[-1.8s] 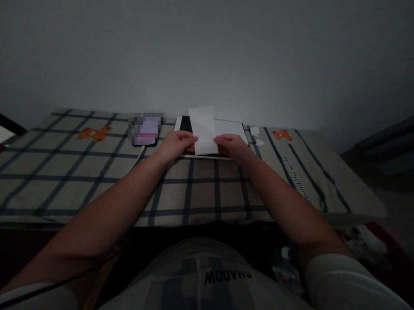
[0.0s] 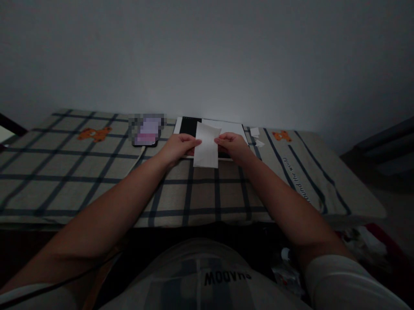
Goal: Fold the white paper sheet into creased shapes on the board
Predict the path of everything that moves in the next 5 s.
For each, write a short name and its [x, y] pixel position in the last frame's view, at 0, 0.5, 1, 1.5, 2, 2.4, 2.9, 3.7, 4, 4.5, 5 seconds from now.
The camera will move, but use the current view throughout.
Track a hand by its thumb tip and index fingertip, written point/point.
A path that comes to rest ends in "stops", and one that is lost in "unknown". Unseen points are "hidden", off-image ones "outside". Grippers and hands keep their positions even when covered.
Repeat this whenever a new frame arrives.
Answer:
small white paper sheet: [207, 145] [206, 149] [205, 152] [205, 156] [206, 157] [204, 149] [205, 139] [203, 130] [201, 129] [212, 151] [211, 158]
left hand: [204, 141]/[197, 143] [203, 140]/[196, 141] [203, 141]/[196, 142] [201, 140]/[195, 139] [203, 142]/[197, 141] [197, 135]/[193, 135] [198, 138]/[195, 137] [199, 137]/[193, 137] [198, 136]/[192, 137] [200, 142]/[195, 141] [204, 143]/[200, 144]
right hand: [212, 140]/[218, 141] [211, 140]/[215, 142] [212, 139]/[216, 141] [212, 138]/[215, 139] [214, 135]/[217, 139] [209, 143]/[212, 145] [210, 141]/[212, 143] [209, 142]/[213, 145] [211, 146]/[215, 147] [216, 146]/[218, 149] [212, 151]/[213, 153]

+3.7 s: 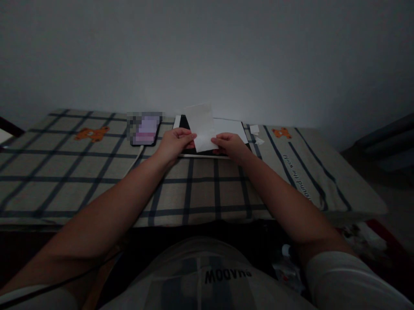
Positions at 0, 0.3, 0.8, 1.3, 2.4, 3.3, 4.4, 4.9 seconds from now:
small white paper sheet: [202, 128] [200, 127] [212, 149] [210, 156] [211, 161] [207, 150] [211, 159] [212, 162]
left hand: [197, 135]/[191, 135] [197, 135]/[191, 135] [199, 140]/[194, 139] [203, 141]/[199, 143] [204, 144]/[202, 146] [197, 138]/[194, 141] [203, 146]/[200, 148] [205, 149]/[202, 151]
right hand: [208, 140]/[212, 143] [210, 144]/[214, 145] [215, 144]/[217, 147] [211, 150]/[212, 151] [208, 149]/[211, 152] [220, 146]/[223, 148] [216, 149]/[217, 152] [210, 150]/[211, 153]

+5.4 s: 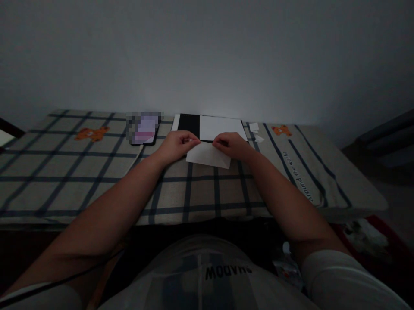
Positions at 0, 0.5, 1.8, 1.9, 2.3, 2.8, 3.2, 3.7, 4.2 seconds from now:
small white paper sheet: [209, 154] [205, 147] [206, 148] [206, 148] [209, 149] [207, 144] [208, 153] [214, 152] [209, 148]
left hand: [200, 142]/[198, 144] [194, 136]/[192, 137] [196, 136]/[194, 138] [196, 137]/[194, 138] [200, 142]/[196, 144] [193, 134]/[191, 137] [200, 142]/[197, 145] [200, 142]/[202, 143] [195, 137]/[190, 142]
right hand: [213, 145]/[214, 148] [221, 141]/[223, 144] [227, 141]/[228, 143] [227, 142]/[228, 144] [226, 141]/[228, 143] [235, 132]/[236, 135] [210, 145]/[210, 147] [215, 144]/[215, 147] [218, 141]/[217, 145]

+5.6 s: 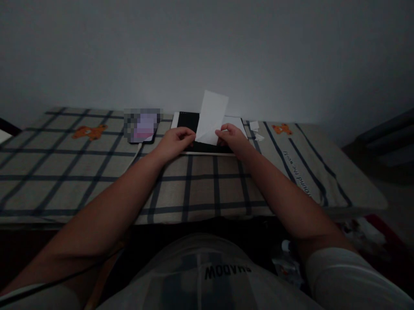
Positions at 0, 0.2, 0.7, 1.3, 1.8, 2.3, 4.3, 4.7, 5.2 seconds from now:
small white paper sheet: [212, 118] [204, 115] [207, 148] [204, 146] [203, 139] [206, 139] stops
left hand: [196, 137]/[196, 139] [190, 135]/[190, 138] [193, 146]/[192, 151] [190, 136]/[189, 140] [187, 126]/[186, 131] [194, 131]/[190, 133] [205, 156]/[204, 145] [204, 157]/[204, 148] [200, 148]/[201, 147]
right hand: [213, 130]/[219, 132] [219, 125]/[222, 129] [207, 152]/[202, 133] [210, 158]/[202, 136] [212, 150]/[207, 127] [214, 145]/[210, 131] [212, 154]/[211, 149] [214, 154]/[210, 150] [219, 147]/[214, 151]

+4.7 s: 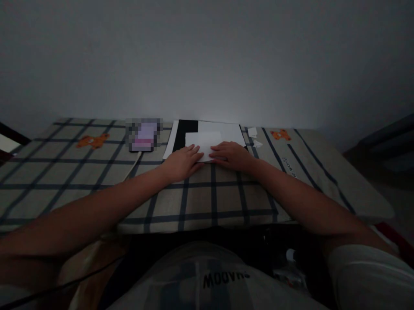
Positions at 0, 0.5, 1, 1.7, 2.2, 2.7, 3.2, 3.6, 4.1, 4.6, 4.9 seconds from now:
left hand: [203, 164]/[203, 155] [199, 156]/[200, 154] [196, 154]/[200, 150] [208, 174]/[211, 159] [207, 175]/[210, 158] [207, 173]/[209, 155] stops
right hand: [213, 161]/[209, 157] [217, 154]/[213, 158] [217, 152]/[217, 154] [217, 150]/[214, 149] [218, 159]/[213, 157] stops

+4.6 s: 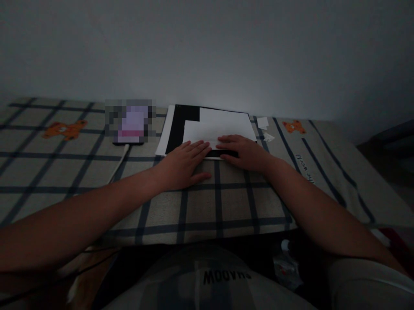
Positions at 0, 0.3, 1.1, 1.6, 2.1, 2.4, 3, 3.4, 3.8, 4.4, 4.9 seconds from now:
small white paper sheet: [210, 135] [210, 135] [210, 136] [209, 132] [209, 132] [209, 132] [209, 136] [213, 136] [215, 135] [213, 145] [211, 147]
large white paper sheet: [227, 121] [227, 121] [227, 121] [227, 121] [227, 121] [227, 121] [234, 127] [238, 126] [242, 123] [237, 128] [235, 131]
right hand: [222, 156]/[214, 148] [222, 156]/[214, 148] [222, 159]/[215, 148] [221, 159]/[216, 149] [219, 161]/[211, 156] [220, 158]/[212, 150] [220, 162]/[212, 152] [220, 154]/[214, 137] [223, 145]/[220, 128] [223, 157]/[211, 141] [220, 161]/[208, 148]

